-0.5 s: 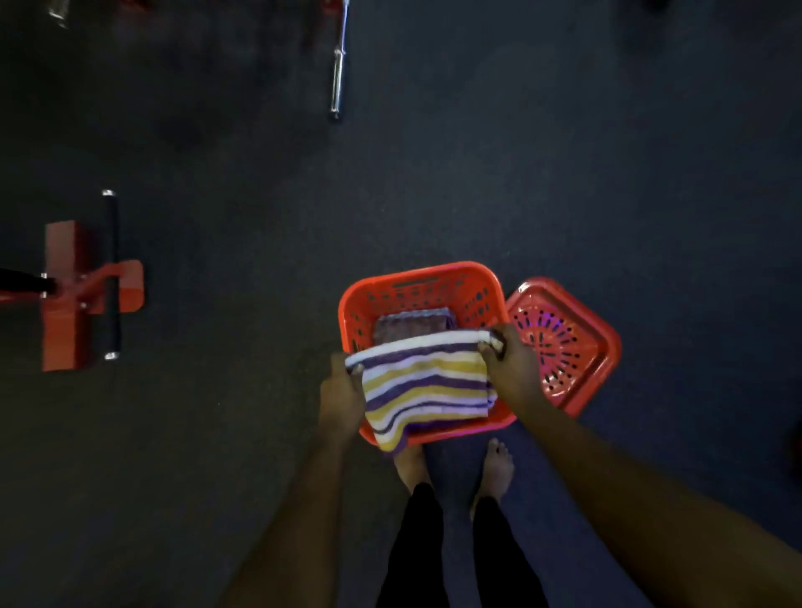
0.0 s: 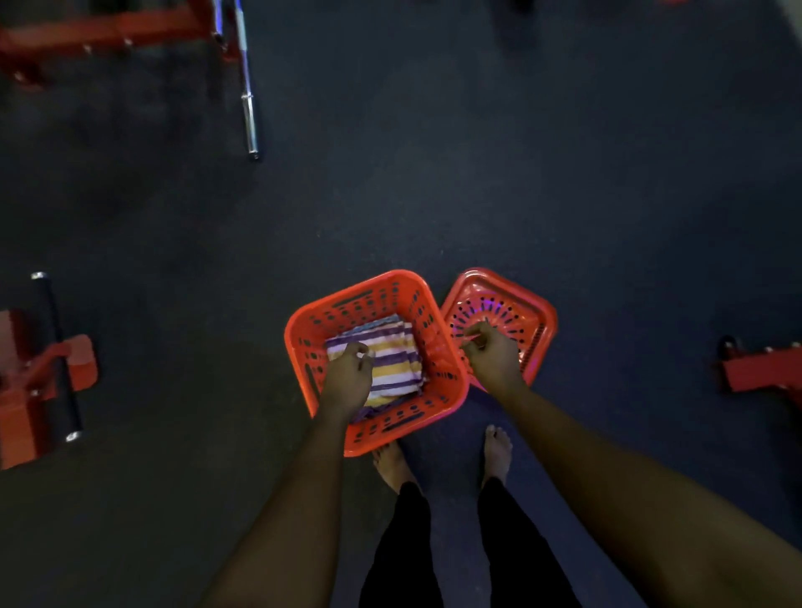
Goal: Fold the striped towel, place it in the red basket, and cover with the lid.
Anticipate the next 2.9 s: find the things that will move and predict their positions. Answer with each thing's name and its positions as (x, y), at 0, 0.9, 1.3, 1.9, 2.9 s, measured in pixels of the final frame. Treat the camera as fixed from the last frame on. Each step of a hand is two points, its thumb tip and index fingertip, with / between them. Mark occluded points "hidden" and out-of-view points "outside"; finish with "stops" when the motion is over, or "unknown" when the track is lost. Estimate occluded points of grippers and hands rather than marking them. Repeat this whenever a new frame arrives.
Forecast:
red perforated basket lid: (499, 325) (490, 330) (507, 302) (496, 281) (381, 357)
left hand: (371, 350)/(370, 353) (510, 373)/(507, 375) (540, 336)/(528, 331) (456, 245)/(433, 259) (339, 401)/(320, 401)
right hand: (469, 349)/(464, 339) (523, 384)/(525, 376) (547, 368)/(534, 341) (566, 304)/(560, 321) (425, 350)/(443, 335)

